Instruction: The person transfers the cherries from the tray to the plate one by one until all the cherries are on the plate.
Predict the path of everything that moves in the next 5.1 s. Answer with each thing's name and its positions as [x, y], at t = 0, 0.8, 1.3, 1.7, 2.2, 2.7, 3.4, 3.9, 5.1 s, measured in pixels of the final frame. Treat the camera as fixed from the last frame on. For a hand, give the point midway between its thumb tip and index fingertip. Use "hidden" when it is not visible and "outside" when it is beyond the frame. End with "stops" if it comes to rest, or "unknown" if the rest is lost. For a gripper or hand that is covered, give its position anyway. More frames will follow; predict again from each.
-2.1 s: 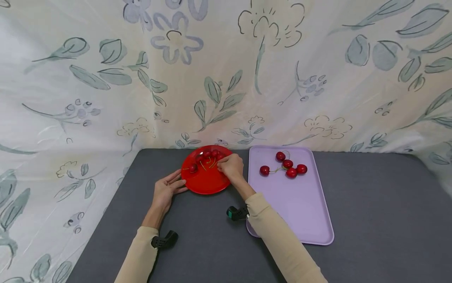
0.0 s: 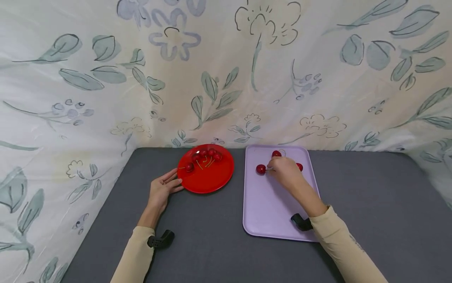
red cherry with stem: [261, 169] [258, 167] [249, 156] [232, 157] [225, 159] stops
right hand: [271, 171] [268, 169] [255, 164] [236, 165] [228, 166] [225, 165] [220, 166] [217, 164] [284, 147]

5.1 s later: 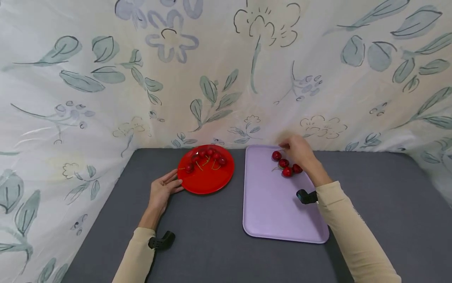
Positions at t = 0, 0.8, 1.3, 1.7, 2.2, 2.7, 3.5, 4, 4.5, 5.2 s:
red cherry with stem: [276, 156] [273, 148] [258, 148] [241, 156] [210, 169] [194, 171] stops
right hand: [284, 148] [283, 147] [269, 148] [251, 154] [220, 165] [201, 169] [203, 170] [207, 167] [219, 164] [273, 156]

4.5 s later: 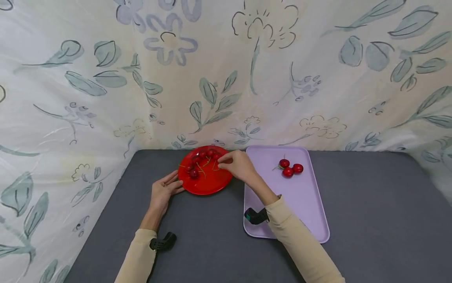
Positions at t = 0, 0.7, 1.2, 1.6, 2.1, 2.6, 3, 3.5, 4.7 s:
red cherry with stem: [287, 172] [287, 172] [288, 174] [288, 176] [288, 178] [277, 172] [250, 174] [218, 179] [198, 182]
right hand: [220, 165] [273, 156] [275, 164] [277, 167] [281, 165] [276, 159] [256, 159] [226, 164] [207, 170]

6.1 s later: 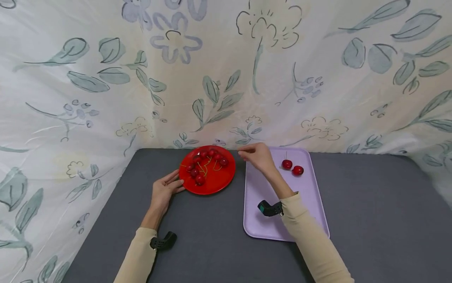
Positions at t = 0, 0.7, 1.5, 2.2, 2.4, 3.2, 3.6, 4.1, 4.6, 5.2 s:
red cherry with stem: [287, 164] [287, 164] [287, 164] [281, 161] [276, 160] [237, 169] [217, 178] [207, 184] [207, 184] [211, 181]
right hand: [241, 151] [285, 150] [288, 154] [287, 151] [283, 149] [241, 158] [220, 167] [210, 173] [210, 173] [219, 171]

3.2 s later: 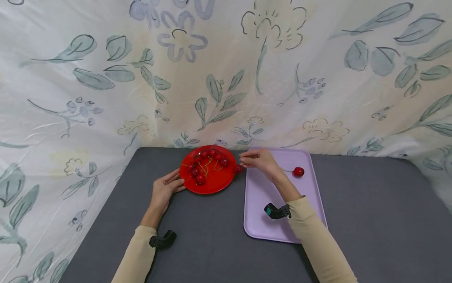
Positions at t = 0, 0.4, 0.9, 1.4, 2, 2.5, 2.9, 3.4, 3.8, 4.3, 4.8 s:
red cherry with stem: [238, 169] [219, 178] [208, 184] [208, 183] stops
red cherry with stem: [298, 171] [298, 171] [298, 171] [298, 171] [298, 171] [298, 171] [295, 173] [290, 176] [287, 177] [272, 172] [242, 176]
right hand: [243, 158] [222, 167] [211, 173] [212, 172] [220, 170] [250, 159] [275, 163] [283, 169] [281, 164] [272, 158] [242, 162]

